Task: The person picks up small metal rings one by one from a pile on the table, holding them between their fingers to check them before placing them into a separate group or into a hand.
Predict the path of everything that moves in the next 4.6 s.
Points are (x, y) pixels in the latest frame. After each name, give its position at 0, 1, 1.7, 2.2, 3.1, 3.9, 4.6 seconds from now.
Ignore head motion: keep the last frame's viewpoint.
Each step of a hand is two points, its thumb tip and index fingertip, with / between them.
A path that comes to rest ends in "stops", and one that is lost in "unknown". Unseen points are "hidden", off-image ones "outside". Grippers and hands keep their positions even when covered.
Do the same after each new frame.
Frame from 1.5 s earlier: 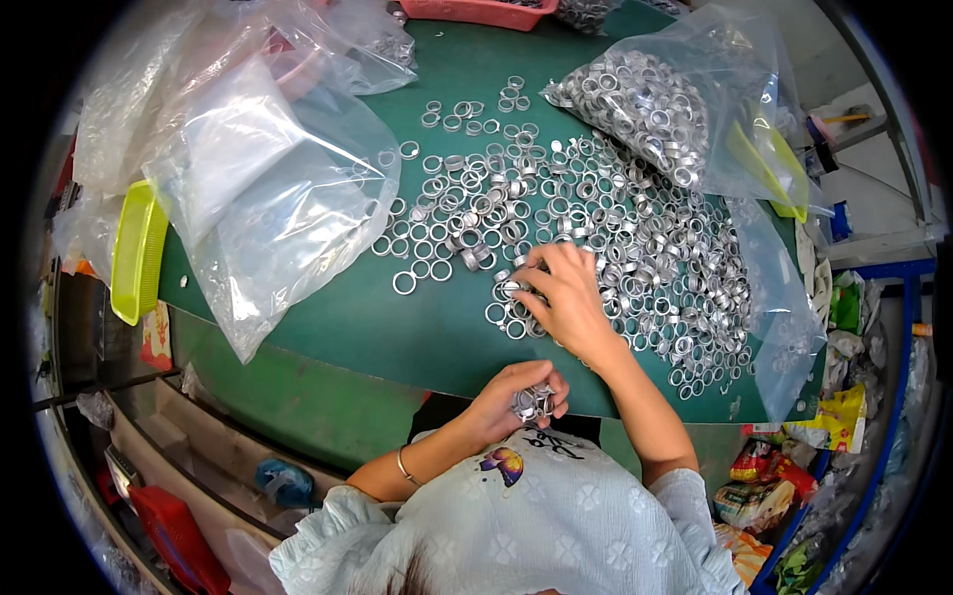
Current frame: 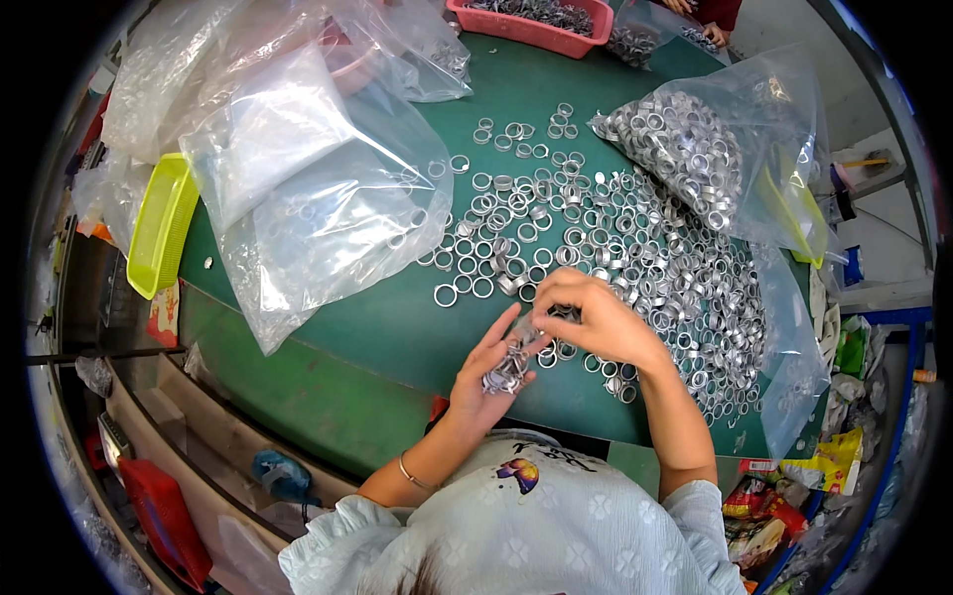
handful of silver metal rings: (506, 372) (530, 394) (532, 372) (567, 386) (602, 401) (598, 414) (616, 391)
left hand: (500, 342)/(517, 308) (531, 366)/(545, 369) (518, 344)/(545, 326) (567, 359)/(585, 341) (605, 382)/(623, 371) (607, 390)/(608, 393) (615, 361)/(634, 360)
right hand: (545, 324)/(542, 316) (487, 242)/(493, 235) (566, 356)/(574, 346) (665, 224)/(665, 227) (639, 347)/(666, 312) (700, 264)/(710, 256) (695, 289)/(696, 295)

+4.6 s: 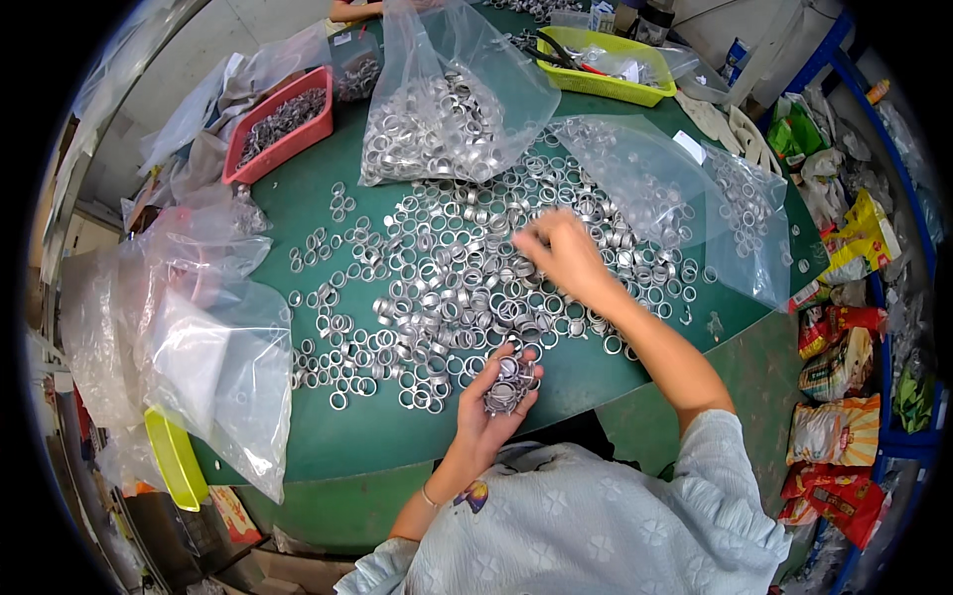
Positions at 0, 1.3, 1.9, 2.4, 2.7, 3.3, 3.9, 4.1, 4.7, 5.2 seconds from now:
handful of silver metal rings: (509, 385) (507, 392) (529, 374) (678, 205) hidden hidden hidden hidden hidden hidden
small bunch of silver metal rings: hidden hidden hidden hidden hidden hidden hidden (537, 376) (531, 410) (526, 395)
left hand: (487, 363)/(508, 348) (485, 375)/(505, 352) (513, 357)/(524, 329) (670, 176)/(675, 170) (687, 229)/(664, 196) (552, 375)/(565, 352) (544, 374)/(562, 355) (524, 355)/(545, 344) (536, 387)/(549, 370) (507, 366)/(532, 360)
right hand: (519, 243)/(531, 243) (552, 268)/(554, 261) (598, 311)/(606, 284) (710, 305)/(707, 293) (696, 298)/(690, 291) (486, 262)/(494, 256) (526, 271)/(522, 263) (544, 334)/(538, 327) (498, 336)/(496, 315) (534, 385)/(535, 378)

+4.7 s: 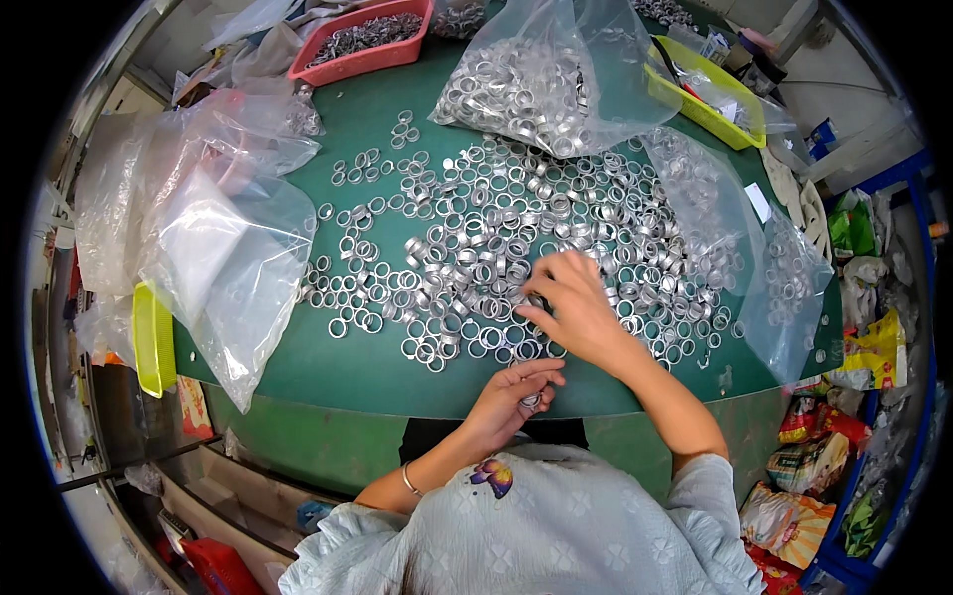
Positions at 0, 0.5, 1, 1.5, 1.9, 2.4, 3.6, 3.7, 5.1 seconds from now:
small bunch of silver metal rings: (530, 399) (531, 382) (542, 408) (543, 415) (555, 417) (558, 418) (554, 418) stops
left hand: (544, 378)/(561, 365) (523, 347)/(549, 350) (555, 385)/(567, 386) (561, 393)/(576, 384) (576, 390)/(593, 383) (575, 389)/(592, 382) (573, 391)/(587, 381) stops
right hand: (525, 314)/(530, 294) (545, 376)/(548, 369) (542, 358)/(547, 319) (632, 336)/(641, 334) (632, 346)/(638, 343) (641, 333)/(644, 315) (652, 327)/(667, 304) (640, 329)/(658, 303) (657, 330)/(664, 327)

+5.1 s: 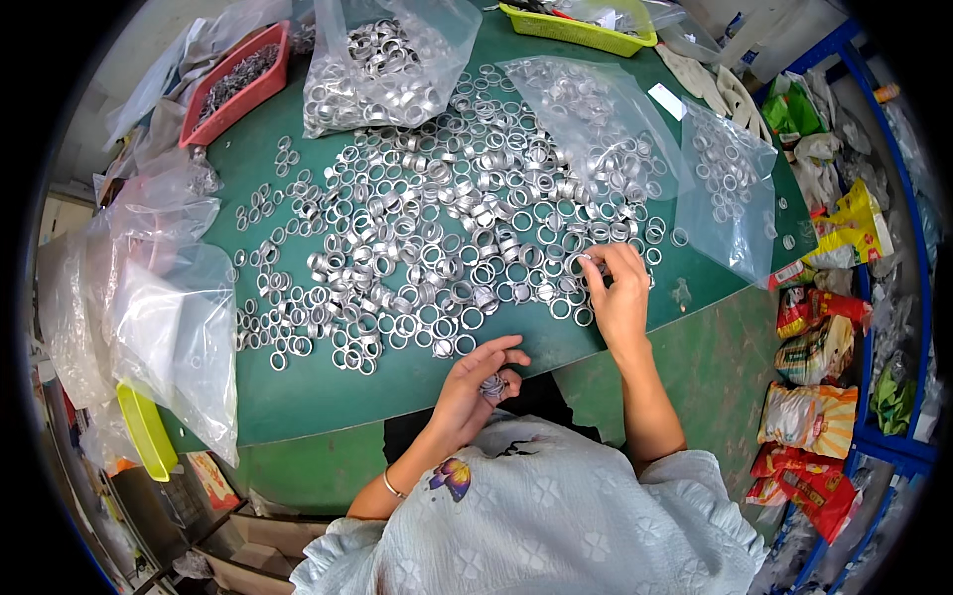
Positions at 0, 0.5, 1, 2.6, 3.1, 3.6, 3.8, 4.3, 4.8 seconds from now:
silver metal ring: (582, 263) (588, 289) (568, 286) hidden hidden hidden hidden hidden hidden
silver metal ring: hidden hidden hidden (503, 234) (509, 237) (541, 252) (549, 246) (527, 227) hidden
right hand: (581, 264)/(588, 259) (590, 286)/(584, 277) (573, 284)/(565, 292) (505, 247)/(518, 230) (510, 249)/(518, 225) (562, 248)/(527, 241) (569, 239)/(540, 230) (523, 231)/(534, 231) (495, 257)/(506, 248)

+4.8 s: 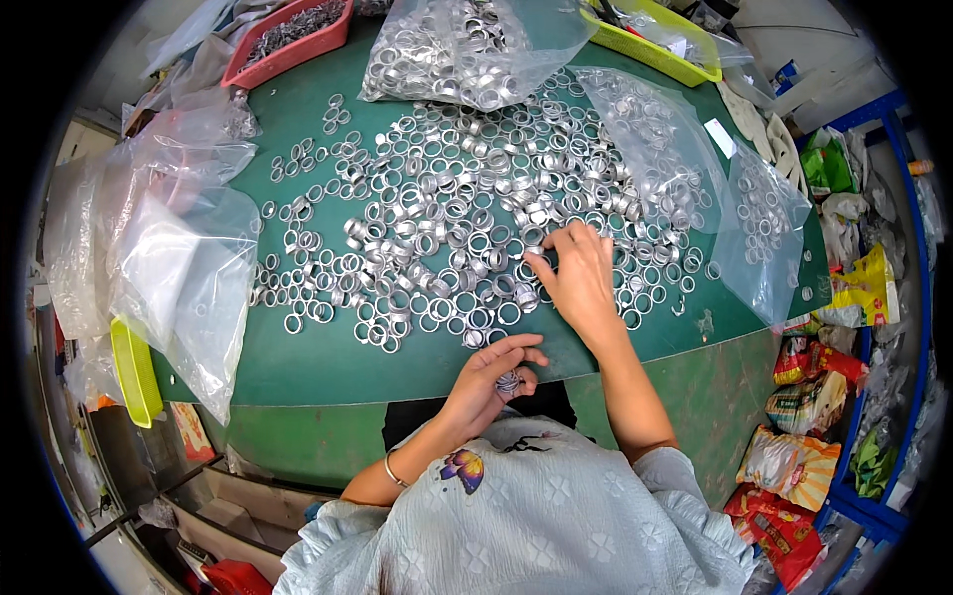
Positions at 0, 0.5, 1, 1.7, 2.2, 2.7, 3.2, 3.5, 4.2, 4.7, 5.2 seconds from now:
silver metal ring: hidden hidden (523, 246) (537, 262) (569, 238) hidden hidden hidden hidden hidden hidden
silver metal ring: hidden hidden hidden hidden hidden hidden (527, 261) (526, 279) (535, 280) hidden hidden
right hand: (537, 257)/(550, 249) (482, 233)/(490, 229) (519, 242)/(515, 242) (539, 256)/(539, 257) (570, 246)/(571, 238) (511, 260)/(513, 237) (538, 251)/(512, 261) (539, 269)/(515, 273) (545, 285)/(527, 266) (536, 252)/(519, 246) (492, 262)/(490, 239)

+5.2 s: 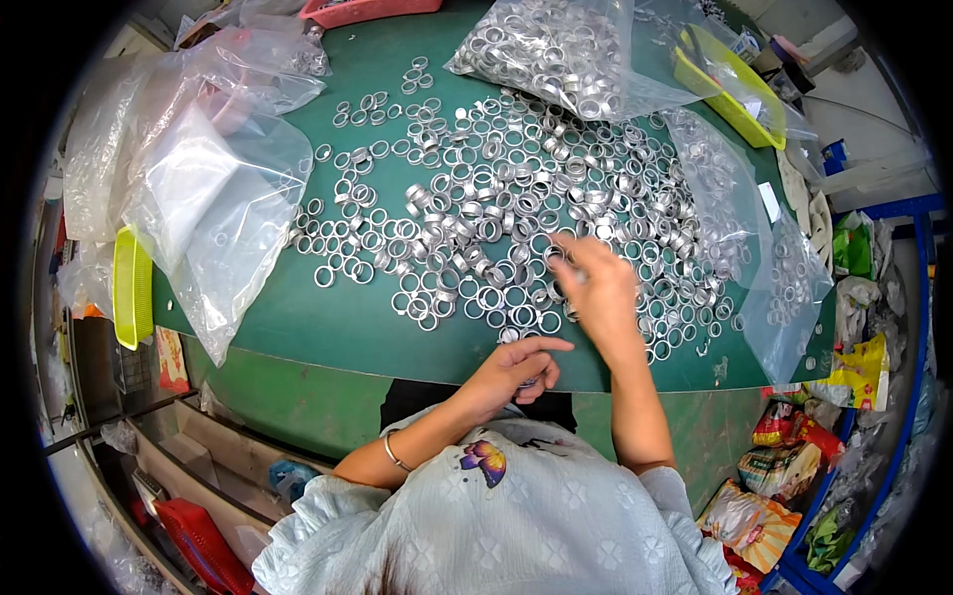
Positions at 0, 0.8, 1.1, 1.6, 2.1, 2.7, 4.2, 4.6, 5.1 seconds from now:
left hand: (548, 358)/(569, 350) (545, 353)/(567, 345) (545, 353)/(565, 340) (543, 347)/(557, 324) (543, 346)/(557, 324) (543, 347)/(559, 325) (551, 362)/(573, 341) (548, 365)/(574, 352) (549, 365)/(575, 352)
right hand: (554, 264)/(557, 242) (565, 275)/(562, 276) (577, 274)/(579, 266) (533, 266)/(533, 255) (522, 210)/(519, 204) (529, 234)/(540, 222) (573, 189)/(564, 183) (526, 239)/(532, 230) (544, 194)/(541, 170)

